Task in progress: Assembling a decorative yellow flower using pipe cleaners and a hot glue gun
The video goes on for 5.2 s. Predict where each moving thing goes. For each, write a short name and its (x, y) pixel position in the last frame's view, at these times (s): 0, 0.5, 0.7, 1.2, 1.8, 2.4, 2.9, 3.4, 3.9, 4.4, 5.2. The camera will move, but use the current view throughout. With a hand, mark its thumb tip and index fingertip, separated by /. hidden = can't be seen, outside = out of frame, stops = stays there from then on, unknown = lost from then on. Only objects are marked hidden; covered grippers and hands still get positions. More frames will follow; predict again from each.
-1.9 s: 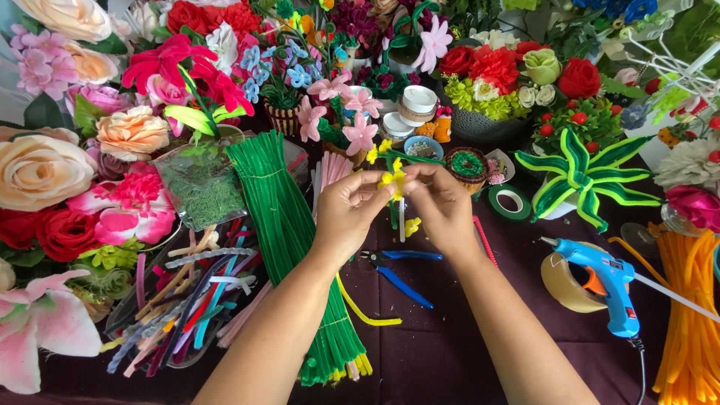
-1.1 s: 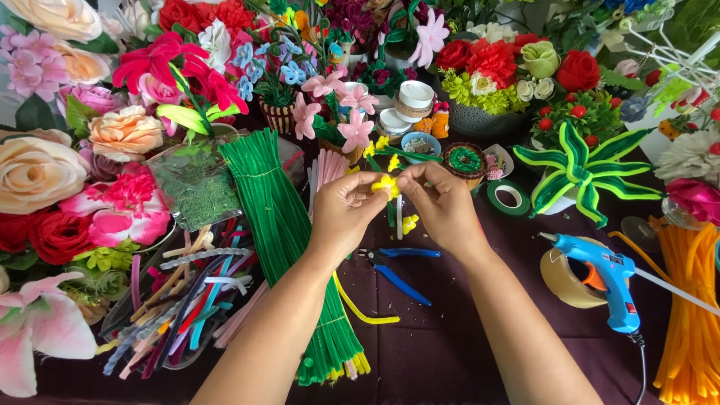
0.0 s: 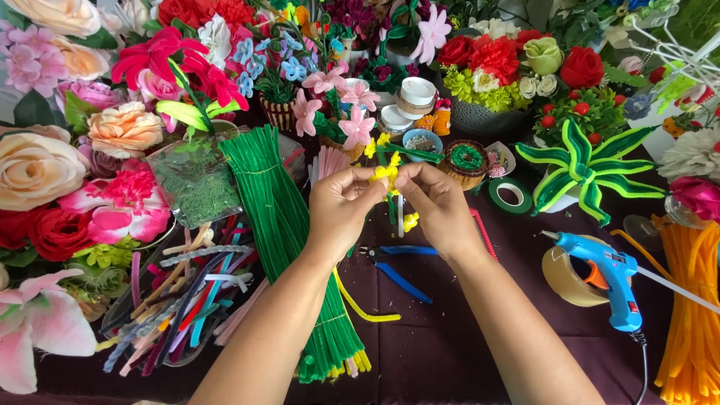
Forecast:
yellow pipe cleaner flower with green stem: (385, 174) (386, 182) (386, 181) (387, 180) (385, 174) (386, 173) (389, 180) (388, 174) (386, 171) (389, 169) (399, 179)
right hand: (396, 178)/(391, 183) (399, 177)/(398, 183) (400, 177)/(397, 183) (401, 174)/(398, 185) (395, 180)/(397, 184) (398, 177)/(393, 181) (404, 179)/(399, 189) (398, 177)/(399, 183) (400, 179)/(396, 184) (398, 177)/(403, 170) (404, 179)/(407, 165)

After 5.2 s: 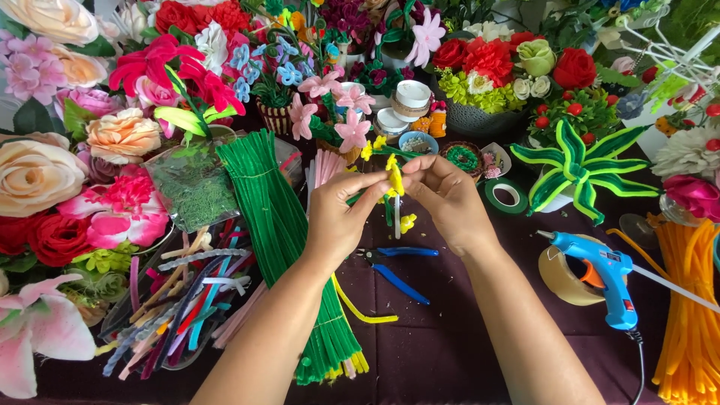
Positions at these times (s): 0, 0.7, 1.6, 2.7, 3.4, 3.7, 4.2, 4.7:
yellow pipe cleaner flower with green stem: (394, 181) (389, 176) (392, 176) (397, 197) (427, 189) (434, 196) (423, 191) (423, 191)
yellow pipe cleaner flower with green stem: (388, 205) (388, 205) (388, 205) (388, 205) (388, 205) (388, 205) (400, 172) (394, 185)
left hand: (384, 184)/(389, 171) (386, 179)/(385, 169) (388, 184)/(389, 175) (390, 191)/(403, 197) (342, 157)/(352, 146) (339, 159)/(345, 145) stops
right hand: (400, 181)/(402, 167) (399, 180)/(402, 185) (409, 182)/(405, 187) (381, 214)/(388, 168) (420, 195)/(417, 180) (413, 188)/(411, 183) (425, 180)/(425, 175) (389, 229)/(402, 214)

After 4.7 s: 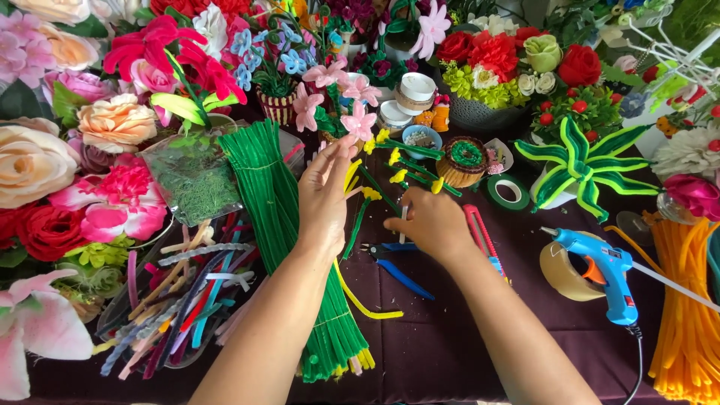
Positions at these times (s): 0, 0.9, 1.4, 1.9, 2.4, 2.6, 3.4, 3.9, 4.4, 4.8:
yellow pipe cleaner flower with green stem: (388, 200) (388, 200) (388, 200) (388, 200) (388, 200) (388, 200) (388, 200) (388, 200) (413, 216) (429, 181)
yellow pipe cleaner flower with green stem: (397, 158) (397, 158) (397, 158) (396, 157) (411, 112) (449, 98) (397, 133) stops
short white stick: (404, 222) (372, 284) stops
right hand: (393, 224)/(406, 209) (403, 218)/(410, 200) (419, 152)/(414, 151) (419, 151)/(424, 153) (420, 135)/(420, 134) (432, 115)/(427, 128) (420, 177)/(419, 176) (406, 187)/(408, 177) (406, 189)/(406, 183) (377, 202)/(369, 197)

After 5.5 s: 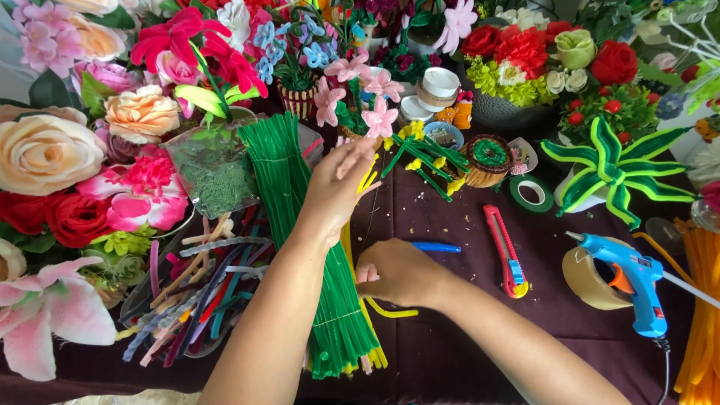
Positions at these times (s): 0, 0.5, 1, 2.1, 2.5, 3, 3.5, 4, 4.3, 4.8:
long yellow pipe cleaners: hidden (388, 307) (558, 204) (394, 144) (399, 146) (399, 155) (398, 156) (400, 158) (389, 154) (382, 150)
left hand: (371, 155)/(373, 139) (379, 166)/(377, 157) (354, 141)/(379, 140) (409, 173)/(410, 149) (396, 157)/(411, 150) (413, 174)/(415, 158) (409, 169)/(413, 155) (413, 176)/(418, 162) (403, 166)/(407, 152) (396, 159)/(399, 144)
right hand: (352, 289)/(357, 286) (379, 296)/(397, 309) (559, 274)/(549, 290) (403, 223)/(401, 224) (412, 209)/(410, 226) (412, 204)/(405, 216) (412, 208)/(413, 220) stops

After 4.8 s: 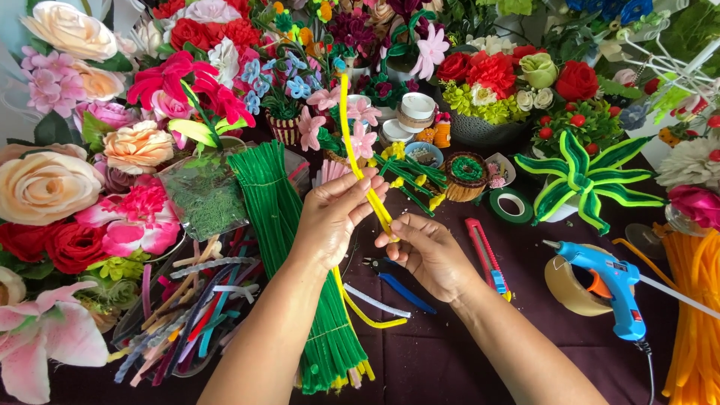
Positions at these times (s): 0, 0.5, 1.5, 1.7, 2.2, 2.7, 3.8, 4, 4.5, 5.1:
long yellow pipe cleaners: (359, 172) (362, 174) (357, 171) (357, 169) (381, 189) (384, 219) (394, 232) (399, 249) (396, 256) (374, 208)
left hand: (372, 180)/(375, 166) (375, 184)/(377, 167) (368, 181)/(371, 164) (367, 181)/(372, 164) (387, 198)/(394, 192) (391, 201)/(395, 195) (406, 215)/(407, 194) (412, 234)/(414, 197) (414, 236)/(419, 193) (375, 188)/(375, 164)
right hand: (391, 225)/(390, 237) (396, 226)/(397, 237) (391, 231)/(379, 225) (390, 233)/(380, 225) (414, 207)/(420, 177) (406, 220)/(403, 212) (422, 199)/(421, 188) (416, 212)/(402, 206) (418, 221)/(408, 214) (388, 229)/(377, 225)

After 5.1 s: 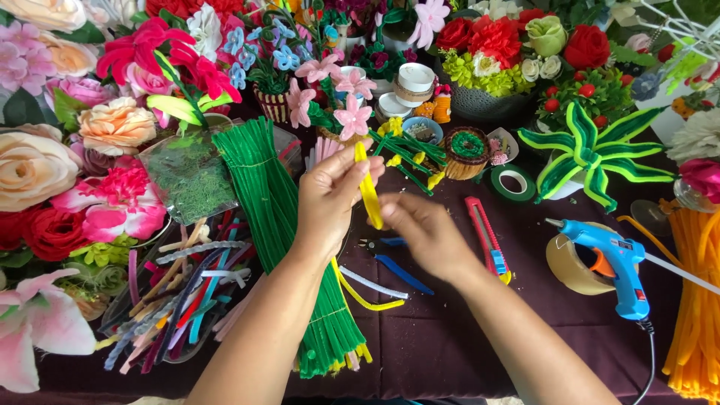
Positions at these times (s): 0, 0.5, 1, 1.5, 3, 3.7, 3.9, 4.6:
long yellow pipe cleaners: (368, 187) (363, 174) (366, 174) (350, 170) (388, 172) (388, 171) (388, 172) (388, 179)
blue-handled wire cutters: (395, 255) (395, 255) (395, 255) (387, 248) (403, 209) stops
left hand: (368, 166)/(368, 139) (356, 157)/(359, 137) (362, 156)/(368, 143) (347, 154)/(352, 136) (388, 182)/(399, 180) (382, 183)/(391, 175) (385, 184)/(393, 177) (391, 185)/(399, 184)
right hand: (383, 208)/(371, 205) (372, 211)/(362, 221) (378, 210)/(367, 225) (386, 267)/(397, 235) (404, 209)/(381, 219) (402, 213)/(383, 223) (401, 211)/(381, 223) (396, 212)/(380, 209)

